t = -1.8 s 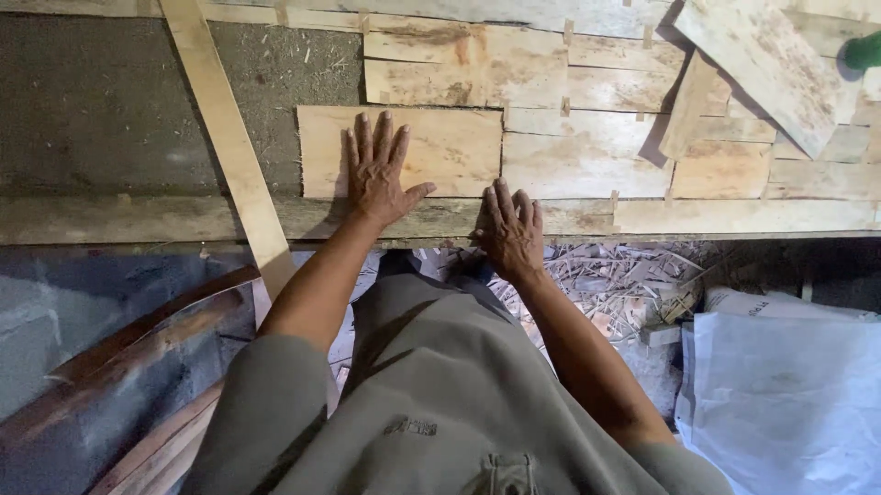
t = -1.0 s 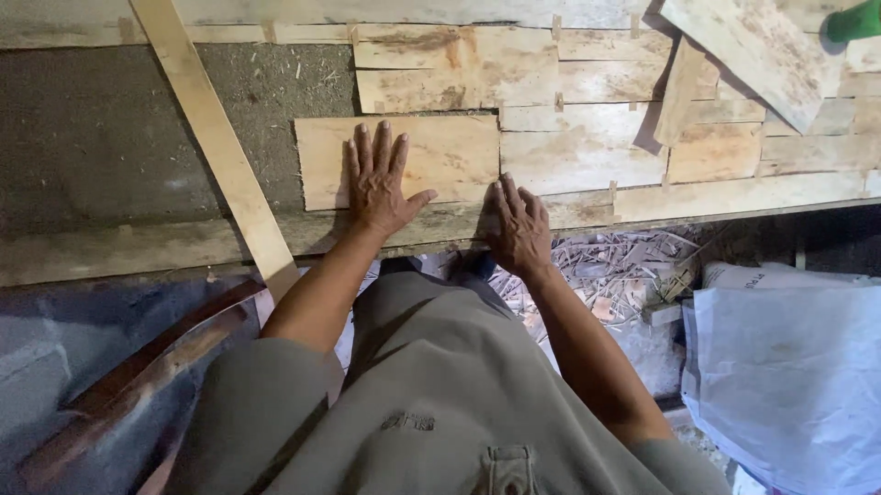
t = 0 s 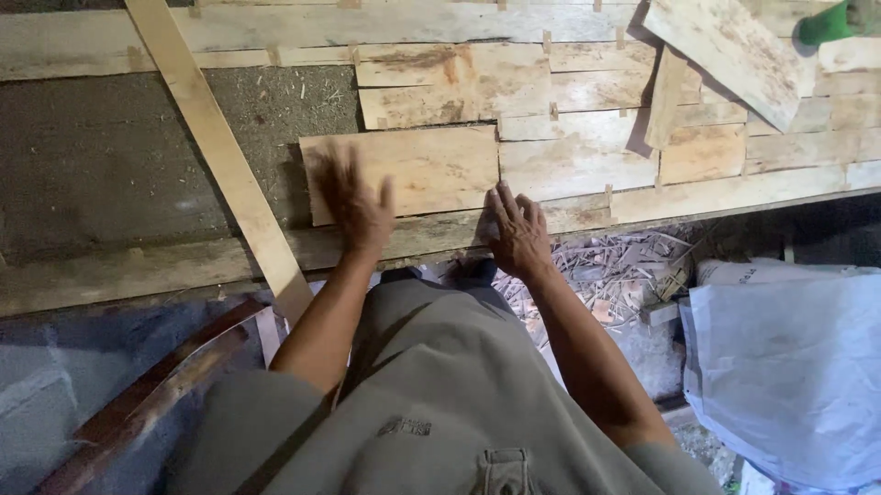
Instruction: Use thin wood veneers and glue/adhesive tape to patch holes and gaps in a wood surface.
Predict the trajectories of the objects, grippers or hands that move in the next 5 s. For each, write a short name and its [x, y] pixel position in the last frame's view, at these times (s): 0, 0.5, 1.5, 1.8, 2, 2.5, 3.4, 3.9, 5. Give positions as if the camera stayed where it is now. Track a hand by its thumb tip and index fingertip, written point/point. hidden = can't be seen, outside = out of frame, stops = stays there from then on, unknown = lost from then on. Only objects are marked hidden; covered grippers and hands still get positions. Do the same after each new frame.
orange-tan rectangular veneer piece: [401, 173] [398, 181] [509, 111] [416, 158] [397, 165] [394, 176] [405, 169] [426, 153] [480, 95]
left hand: [395, 183]/[355, 144] [299, 167]/[280, 157] [346, 170]/[298, 163] [321, 201]/[307, 191] [298, 201]/[288, 191] [305, 202]/[292, 189] [311, 207]/[301, 188] [355, 187]/[329, 163] [435, 198]/[406, 137]
right hand: [492, 242]/[494, 191] [483, 233]/[487, 186] [477, 152]/[487, 142] [462, 186]/[479, 179] [484, 195]/[520, 165] [487, 200]/[490, 185] [491, 198]/[494, 193] [500, 185]/[510, 170] [477, 170]/[489, 121]

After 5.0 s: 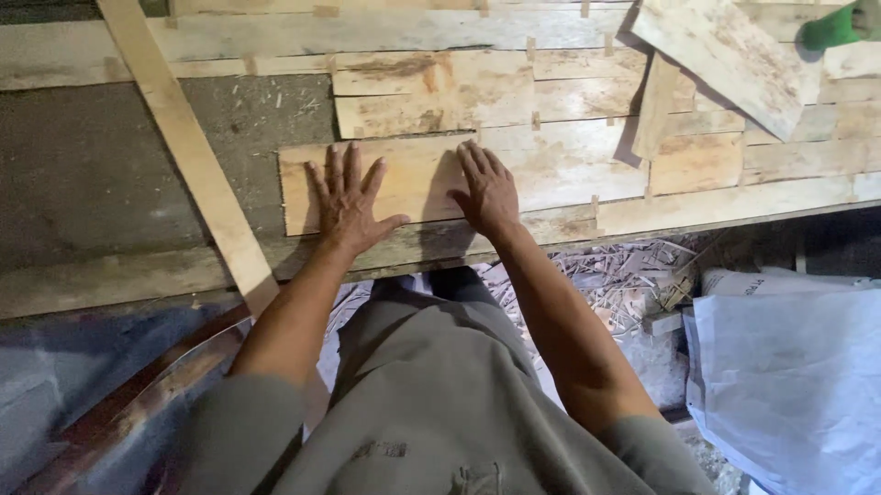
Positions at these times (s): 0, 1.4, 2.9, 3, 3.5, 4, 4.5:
orange-tan rectangular veneer piece: [380, 183] [371, 160] [250, 247] stops
large pale mottled veneer sheet: [727, 58] [711, 56] [377, 149] [371, 151] [291, 163] [226, 177] [210, 167]
long narrow wooden strip: [197, 165] [197, 165] [24, 217] outside outside stops
left hand: [407, 222]/[379, 159] [382, 214]/[345, 146] [151, 247]/[80, 242] [124, 250]/[56, 247] [158, 210]/[160, 215] [136, 222]/[93, 225] [89, 242]/[20, 239]
right hand: [453, 192]/[466, 144] [709, 89]/[715, 87] [390, 190]/[385, 194] [382, 193]/[378, 196] [297, 211]/[290, 214] [375, 189]/[371, 188] [351, 186]/[356, 176]

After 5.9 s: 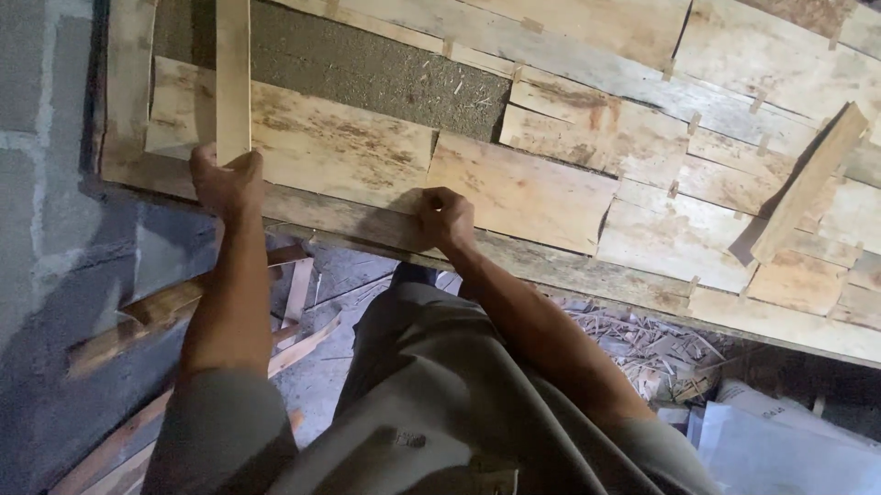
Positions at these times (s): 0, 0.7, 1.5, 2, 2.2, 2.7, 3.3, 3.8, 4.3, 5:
orange-tan rectangular veneer piece: [522, 193] [522, 193] [536, 199] [572, 170] stops
large pale mottled veneer sheet: [292, 138] [294, 134] [307, 110] stops
long narrow wooden strip: [233, 89] [237, 97] [278, 96] [415, 98] [417, 89] [408, 51] [447, 21] outside outside outside
short narrow veneer offcut: [809, 183] [809, 183] [809, 183] [809, 183] [809, 183] [826, 158] [824, 131] [768, 96] [685, 111] [666, 128]
left hand: [253, 154]/[219, 148] [262, 157]/[225, 156] [286, 162]/[241, 156] [388, 211]/[348, 202] [401, 202]/[362, 202] [368, 104]/[362, 96] outside [524, 36]/[513, 19] [654, 160]/[653, 155] [677, 188]/[670, 181]
right hand: [425, 201]/[427, 194] [425, 207]/[428, 179] [448, 214]/[457, 175] [531, 228]/[553, 194] [632, 218]/[659, 206] [748, 216]/[798, 210] [792, 216]/[798, 206] [758, 192]/[758, 177] [690, 216]/[678, 200] outside

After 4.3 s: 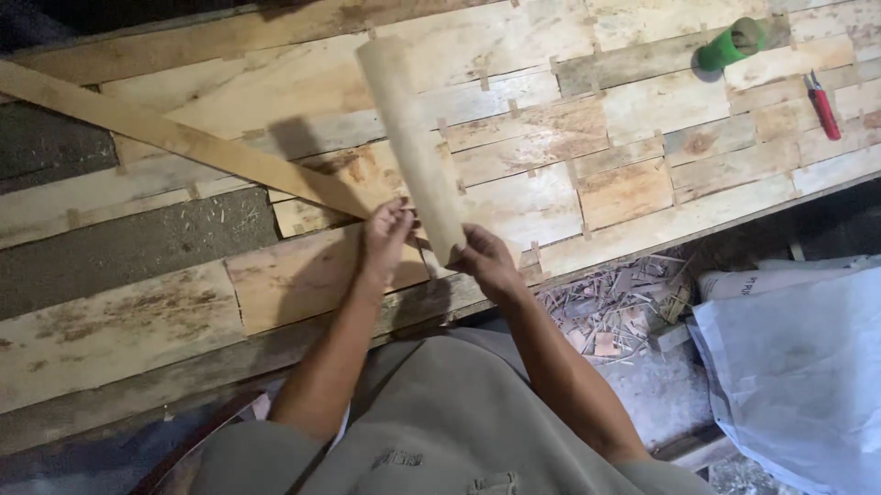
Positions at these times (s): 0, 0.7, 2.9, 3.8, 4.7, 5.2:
short narrow veneer offcut: [413, 148] [402, 173] hidden hidden hidden hidden
red utility knife: [822, 106] [822, 106] [721, 173] [650, 109] [656, 105] [657, 101]
left hand: [406, 210]/[406, 204] [463, 206]/[451, 205] unknown
right hand: [459, 243]/[451, 229] [769, 152]/[791, 141] [681, 191]/[672, 196] [610, 115]/[608, 113] [619, 113]/[617, 114] [620, 108]/[615, 109]

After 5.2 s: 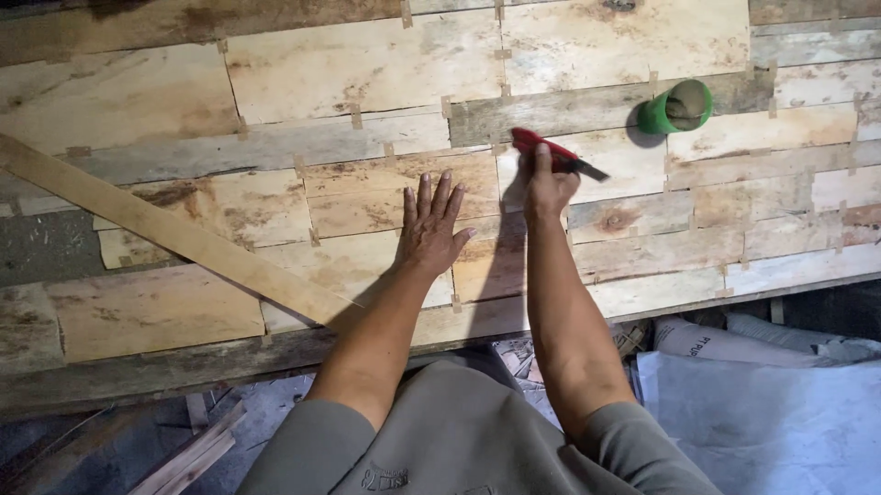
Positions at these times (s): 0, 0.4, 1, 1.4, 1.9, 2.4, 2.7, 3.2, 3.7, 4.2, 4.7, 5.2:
red utility knife: [557, 154] [507, 120] [512, 105] [509, 99] [503, 109] [496, 119] [524, 118] [569, 97] [559, 175] [544, 154] stops
left hand: [473, 232]/[460, 184] [470, 233]/[463, 184] [461, 229]/[463, 187] [445, 234]/[460, 190] [469, 233]/[463, 183] [472, 233]/[461, 185] [473, 230]/[460, 185] [472, 232]/[460, 184] [470, 223]/[453, 163] [469, 222]/[451, 165] [466, 224]/[450, 164] [464, 235]/[447, 183]
right hand: [538, 147]/[536, 146] [493, 119]/[495, 118] [486, 106]/[488, 103] [484, 99]/[482, 100] [481, 117]/[483, 116] [491, 118]/[490, 116] [500, 124]/[499, 122] [542, 96]/[541, 98] [545, 168]/[543, 167] [521, 149]/[522, 147] [528, 149]/[528, 146] [532, 148]/[533, 151]

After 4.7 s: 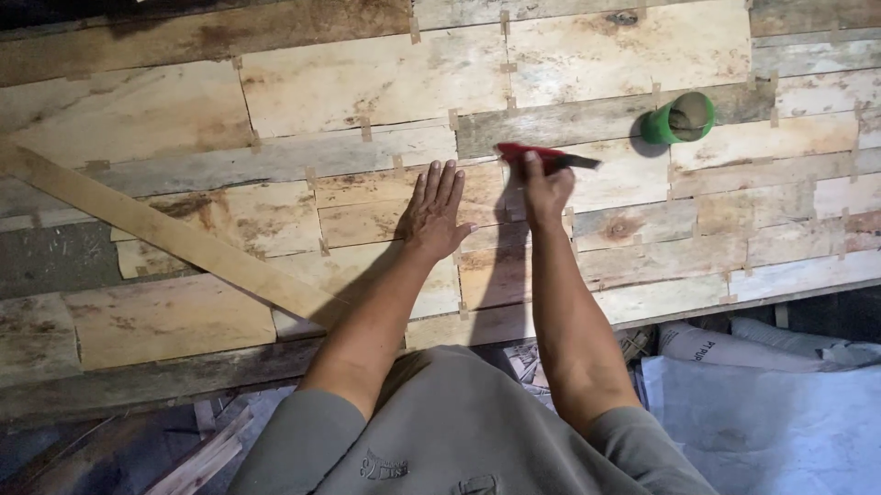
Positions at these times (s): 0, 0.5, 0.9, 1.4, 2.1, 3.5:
red utility knife: [545, 155] [548, 157] [552, 171] [572, 203] [607, 237] [623, 252]
left hand: [476, 228]/[459, 171] [474, 240]/[456, 189] [474, 247]/[456, 195] stops
right hand: [535, 154]/[536, 152] [539, 153]/[540, 156] [541, 165]/[539, 168] [565, 199]/[563, 197] [595, 228]/[598, 223] [603, 242]/[605, 238]

